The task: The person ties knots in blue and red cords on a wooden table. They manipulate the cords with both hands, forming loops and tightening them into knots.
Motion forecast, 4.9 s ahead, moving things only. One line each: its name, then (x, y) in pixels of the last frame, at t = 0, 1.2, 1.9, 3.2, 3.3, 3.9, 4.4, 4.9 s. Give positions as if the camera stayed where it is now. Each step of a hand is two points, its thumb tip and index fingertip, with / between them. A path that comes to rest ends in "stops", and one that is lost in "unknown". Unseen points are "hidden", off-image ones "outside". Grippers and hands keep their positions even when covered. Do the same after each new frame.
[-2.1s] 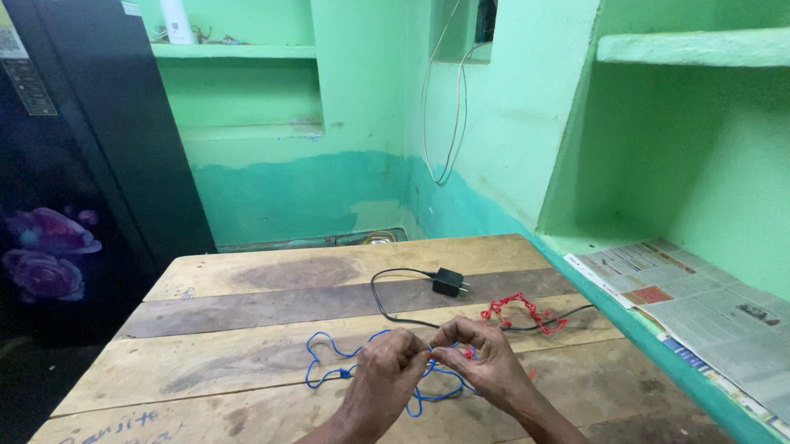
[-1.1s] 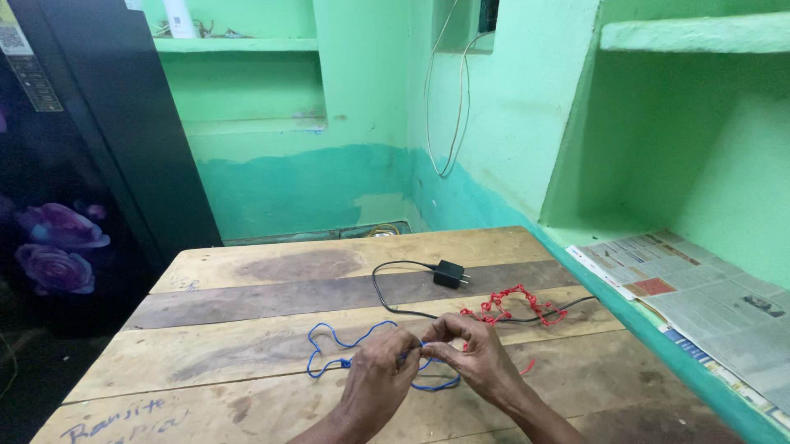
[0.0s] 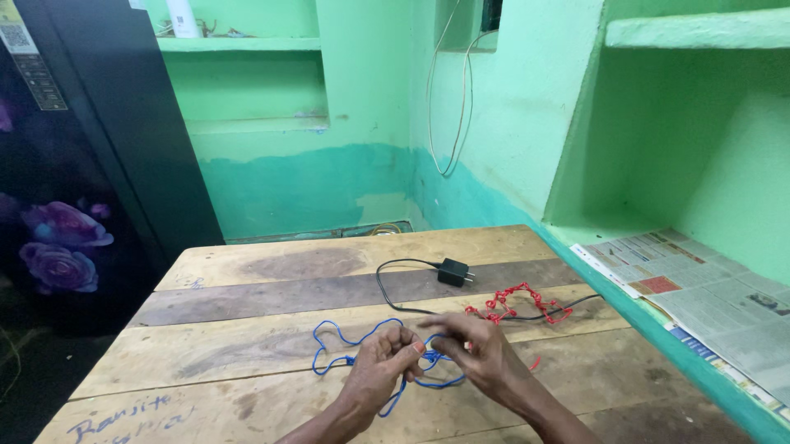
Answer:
blue knotted cord: (422, 360) (444, 351) (426, 358) (419, 360) (420, 361) (426, 360) (414, 344) (405, 350)
left hand: (422, 345)/(421, 352) (387, 326)/(385, 326) (413, 351)/(403, 354) (413, 326)/(403, 350) (414, 334)/(401, 328) (421, 357)/(397, 349) (360, 320)/(362, 307) (384, 349)/(380, 305)
right hand: (438, 345)/(431, 328) (506, 282)/(498, 287) (446, 328)/(452, 317) (421, 352)/(426, 339) (422, 353)/(424, 339) (435, 345)/(434, 335) (440, 334)/(436, 321) (415, 342)/(413, 330)

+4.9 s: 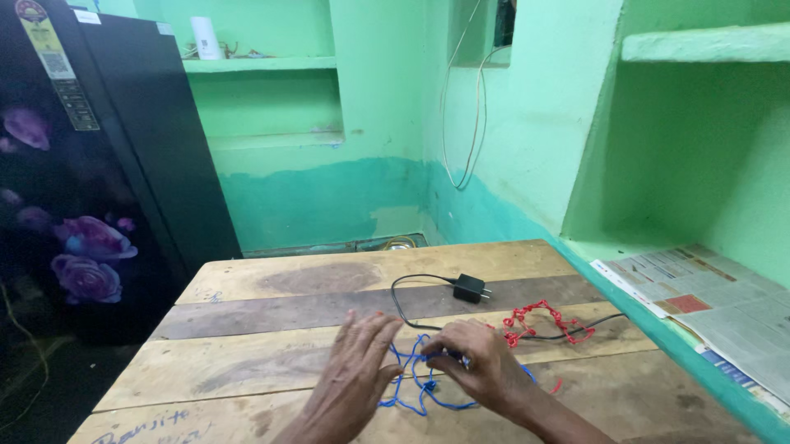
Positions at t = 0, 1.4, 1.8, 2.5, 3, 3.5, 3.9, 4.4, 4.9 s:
blue knotted cord: (420, 374) (430, 386) (429, 385) (428, 385) (428, 386) (433, 392) (436, 391) (434, 386) (430, 388)
left hand: (398, 372)/(394, 326) (411, 405)/(404, 403) (417, 402)/(412, 399) (417, 401)/(414, 404) (417, 391)/(416, 389) (413, 393)/(416, 384) (423, 400)/(418, 394) stops
right hand: (430, 365)/(428, 352) (426, 409)/(425, 389) (428, 399)/(421, 380) (426, 399)/(420, 384) (424, 403)/(427, 387) (428, 380)/(427, 382) (437, 397)/(420, 377) (435, 365)/(430, 365) (433, 387)/(438, 375)

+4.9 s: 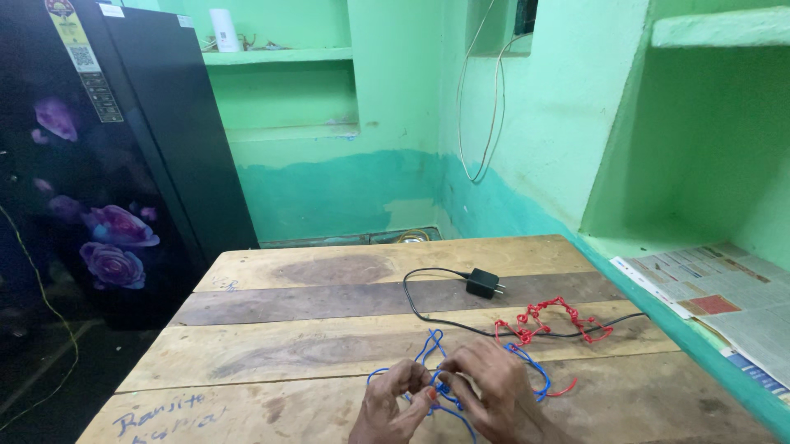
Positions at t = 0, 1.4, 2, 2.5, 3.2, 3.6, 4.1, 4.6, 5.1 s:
blue knotted cord: (442, 382) (437, 380) (445, 376) (448, 374) (465, 382) (453, 388) (445, 385) stops
left hand: (430, 391)/(427, 385) (426, 396)/(422, 388) (412, 382)/(416, 379) (417, 398)/(417, 393) (422, 386)/(420, 385) (429, 405)/(431, 386) (437, 401)/(438, 378) (409, 377)/(412, 375) (425, 399)/(425, 395)
right hand: (445, 381)/(451, 370) (435, 390)/(444, 381) (470, 339)/(472, 313) (487, 332)/(484, 336) (510, 328)/(499, 363) (488, 402)/(473, 366) (443, 406)/(460, 393) (454, 389)/(452, 371) (444, 402)/(446, 383)

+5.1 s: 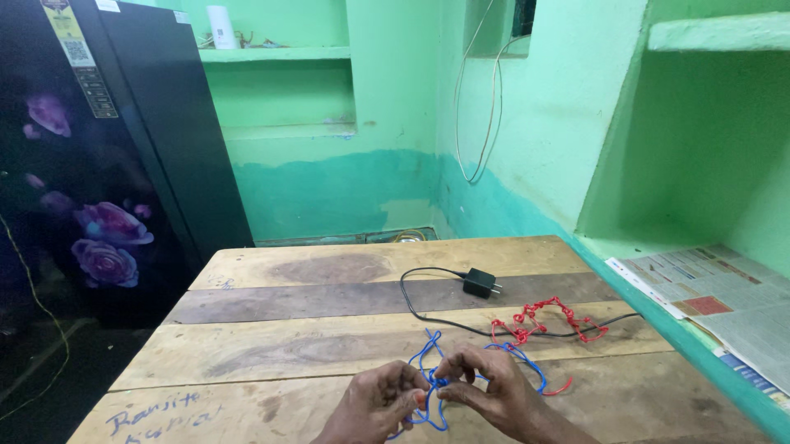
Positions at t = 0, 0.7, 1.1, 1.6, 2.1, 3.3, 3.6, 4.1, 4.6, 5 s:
right hand: (441, 396)/(443, 378) (447, 395)/(446, 382) (432, 406)/(437, 386) (442, 396)/(443, 388) (450, 388)/(454, 372) (445, 390)/(453, 381) (439, 399)/(451, 389) (437, 392)/(449, 383) (445, 382)/(436, 361) (445, 381)/(449, 370)

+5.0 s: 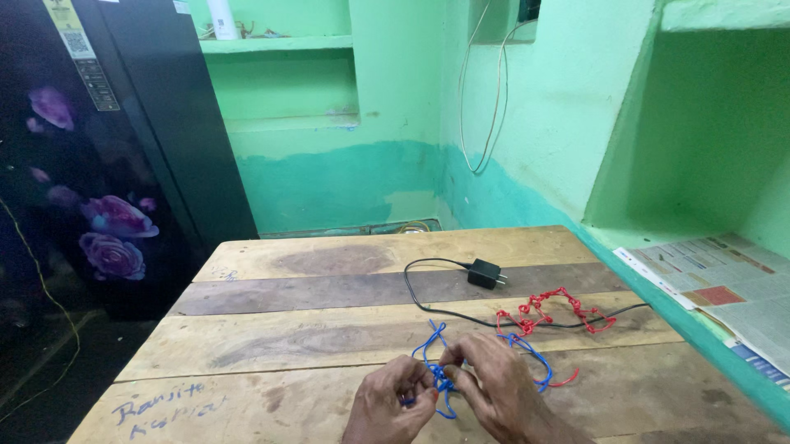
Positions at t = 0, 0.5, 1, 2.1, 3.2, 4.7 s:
left hand: (432, 393)/(425, 387) (426, 392)/(420, 391) (421, 394)/(421, 388) (428, 395)/(424, 388) (412, 366)/(413, 371) (320, 305)/(318, 304)
right hand: (449, 376)/(453, 365) (440, 398)/(443, 385) (468, 344)/(459, 360) (437, 390)/(438, 373) (427, 417)/(437, 390) (454, 377)/(452, 382)

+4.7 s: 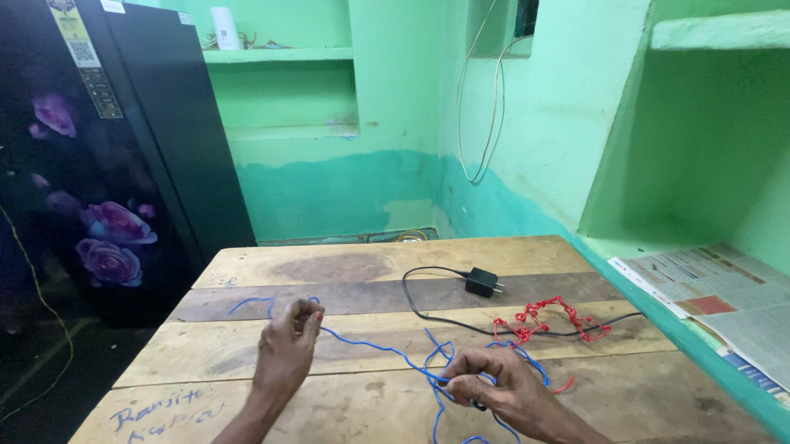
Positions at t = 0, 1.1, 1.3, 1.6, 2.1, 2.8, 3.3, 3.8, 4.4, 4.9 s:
blue knotted cord: (434, 376) (449, 373) (451, 375) stops
left hand: (319, 312)/(317, 311) (421, 391)/(422, 391) (420, 394)/(420, 396) (420, 405)/(408, 411) (420, 410)/(409, 416) (425, 409)/(417, 410) (422, 406)/(412, 404) (419, 404)/(418, 404) (424, 402)/(414, 401) (425, 403)/(414, 396)
right hand: (451, 382)/(449, 388) (440, 403)/(440, 380) (443, 403)/(441, 384) (444, 413)/(442, 398) (438, 415)/(435, 399) (432, 408)/(431, 397) (442, 400)/(440, 386) (435, 403)/(435, 386) (438, 407)/(439, 394) (429, 408)/(437, 394)

